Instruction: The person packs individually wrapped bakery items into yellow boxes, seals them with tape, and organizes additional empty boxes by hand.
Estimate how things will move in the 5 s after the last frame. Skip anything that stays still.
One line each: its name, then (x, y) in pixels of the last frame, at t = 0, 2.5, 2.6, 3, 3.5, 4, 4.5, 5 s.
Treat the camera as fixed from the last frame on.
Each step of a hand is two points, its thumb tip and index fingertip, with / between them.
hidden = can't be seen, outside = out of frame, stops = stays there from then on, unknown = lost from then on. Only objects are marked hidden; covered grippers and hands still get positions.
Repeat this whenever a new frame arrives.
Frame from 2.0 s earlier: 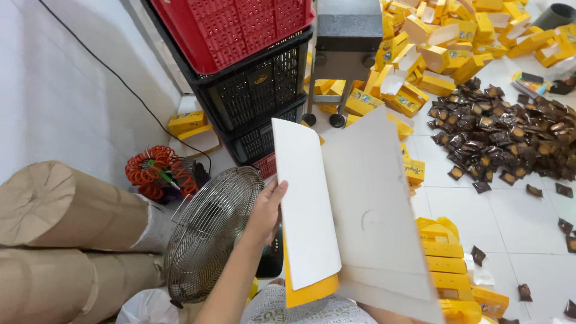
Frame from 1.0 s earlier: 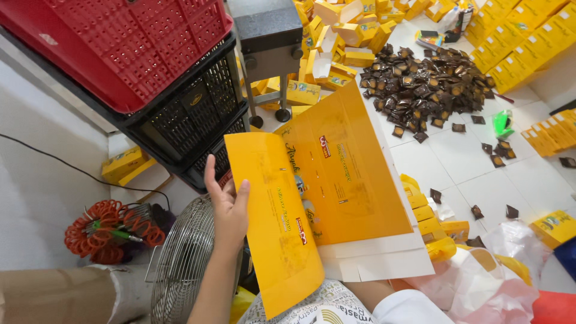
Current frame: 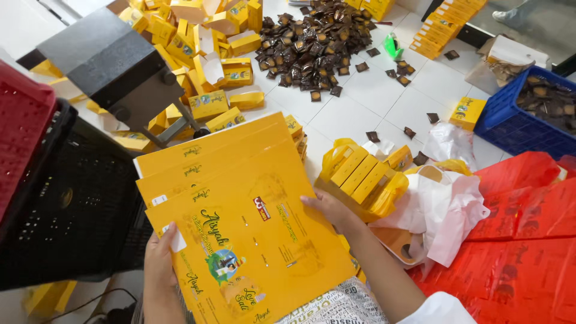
stack of flat yellow box blanks: (243, 225) outside outside (400, 11) (376, 35) (401, 34) (420, 27) (380, 77)
right hand: (303, 202)/(294, 198) outside outside (419, 5)/(418, 8) (391, 29)/(391, 28) (420, 27)/(419, 26) (437, 36)/(437, 33) (393, 75)/(396, 74)

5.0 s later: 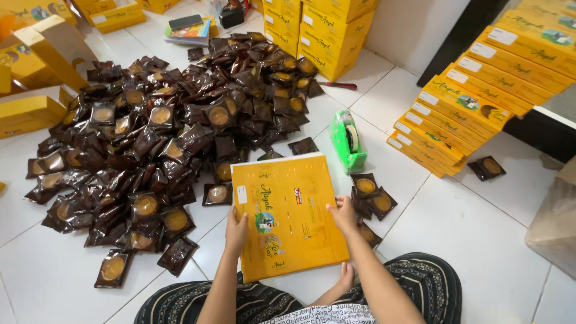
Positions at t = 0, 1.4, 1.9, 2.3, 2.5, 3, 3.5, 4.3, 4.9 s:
stack of flat yellow box blanks: (288, 216) (295, 212) (281, 216) (282, 218) (281, 218) (279, 201) (291, 212) (287, 223) (294, 253)
left hand: (247, 219)/(238, 212) (254, 228)/(253, 218) (231, 215)/(236, 220) (239, 218)/(237, 222) (251, 221)/(240, 217) (241, 208)/(226, 203) (250, 231)/(244, 221) (242, 250)/(251, 227) (247, 246)/(258, 252)
right hand: (327, 211)/(338, 204) (339, 214)/(346, 204) (312, 200)/(309, 182) (288, 226)/(292, 214) (320, 222)/(340, 215) (327, 215)/(336, 213) (340, 219)/(347, 204) (302, 229)/(307, 208) (311, 248)/(315, 240)

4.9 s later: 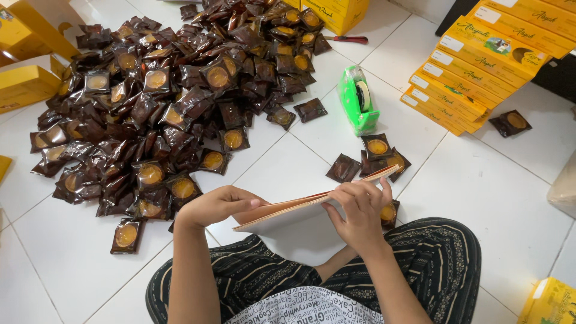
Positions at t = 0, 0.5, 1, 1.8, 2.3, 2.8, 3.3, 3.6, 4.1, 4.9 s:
stack of flat yellow box blanks: (306, 214) (319, 222) (327, 142) (267, 166) (289, 164) (287, 168) (322, 172) (294, 174) (298, 175) (297, 167)
single yellow box blank: hidden (268, 173) (231, 154) hidden hidden hidden hidden hidden hidden hidden
left hand: (256, 208)/(268, 214) (212, 176)/(219, 177) (250, 203)/(243, 181) (252, 201)/(218, 200) (246, 192)/(238, 178) (254, 199)/(241, 205) (277, 193)/(271, 187) (250, 198)/(245, 190) (267, 211)/(263, 195) (295, 223)/(296, 204)
right hand: (324, 210)/(328, 200) (329, 216)/(330, 207) (345, 150)/(361, 147) (334, 184)/(336, 174) (326, 184)/(333, 171) (320, 179)/(330, 177) (353, 186)/(369, 189) (334, 187)/(344, 186) (310, 224)/(310, 201) (320, 218)/(315, 201)

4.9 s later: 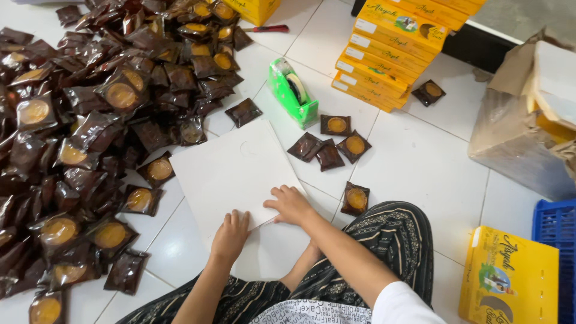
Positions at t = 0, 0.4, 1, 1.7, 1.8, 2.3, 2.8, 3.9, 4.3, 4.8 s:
yellow box blanks with white backs: (239, 178) (235, 178) (238, 183) (245, 190) (246, 191) (252, 203) (251, 202) (239, 195) (241, 185) (247, 193)
left hand: (251, 237)/(247, 217) (238, 229)/(238, 225) (247, 214)/(241, 211) (254, 227)/(248, 226) (254, 226)/(245, 231) (249, 201)/(242, 192) (160, 238)/(159, 235) (244, 217)/(239, 217) (251, 216)/(247, 204) (257, 236)/(250, 223)
right hand: (275, 226)/(266, 209) (264, 212)/(273, 209) (256, 208)/(248, 195) (250, 215)/(269, 218) (248, 220)/(271, 226) (250, 195)/(259, 184) (249, 214)/(263, 197) (245, 214)/(252, 205) (254, 213)/(253, 196) (254, 208)/(267, 217)

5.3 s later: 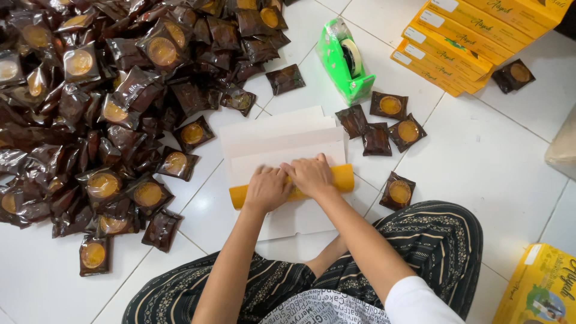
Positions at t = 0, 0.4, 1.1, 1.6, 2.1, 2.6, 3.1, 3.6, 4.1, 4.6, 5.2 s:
yellow box blanks with white backs: (290, 176) (290, 176) (249, 214) (244, 235) (275, 249) (278, 233) (257, 239) (253, 241) (258, 233) (273, 241) (261, 216)
left hand: (295, 188)/(286, 181) (279, 176)/(274, 158) (298, 226)/(297, 224) (282, 254)/(283, 254) (264, 267)/(255, 252) (277, 263)/(269, 264) (247, 225)/(241, 223) (199, 227)/(196, 225) (201, 230)/(201, 231) (204, 245)/(205, 246) (185, 263)/(121, 250)
right hand: (283, 170)/(298, 179) (281, 170)/(291, 158) (317, 220)/(309, 201) (305, 228)/(297, 211) (315, 237)/(331, 219) (277, 264)/(282, 237) (257, 230)/(248, 210) (234, 227)/(232, 204) (226, 253)/(209, 209) (219, 276)/(238, 255) (342, 186)/(345, 168)

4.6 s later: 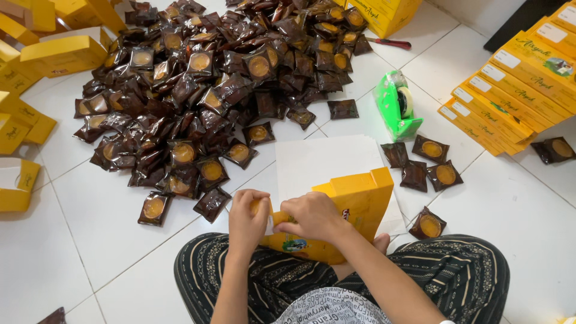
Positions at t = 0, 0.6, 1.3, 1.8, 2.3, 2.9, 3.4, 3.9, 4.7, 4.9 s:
yellow box blanks with white backs: (324, 216) (333, 178) (300, 219) (297, 219) (301, 217) (317, 213) (329, 209) (352, 212) (336, 179) (326, 187)
left hand: (270, 203)/(269, 205) (272, 194)/(229, 175) (344, 218)/(337, 220) (343, 218)/(336, 209) (318, 216)/(313, 219) (315, 205)/(310, 207) (287, 194)/(282, 197) (295, 205)/(298, 197) (284, 198)/(287, 191) (281, 205)/(287, 207)
right hand: (274, 231)/(291, 221) (401, 170)/(402, 164) (357, 199)/(362, 197) (336, 222)/(360, 221) (313, 229)/(314, 203) (309, 222)/(313, 203) (319, 205)/(319, 190) (293, 246)/(320, 228) (329, 230)/(325, 218) (323, 246)/(311, 239)

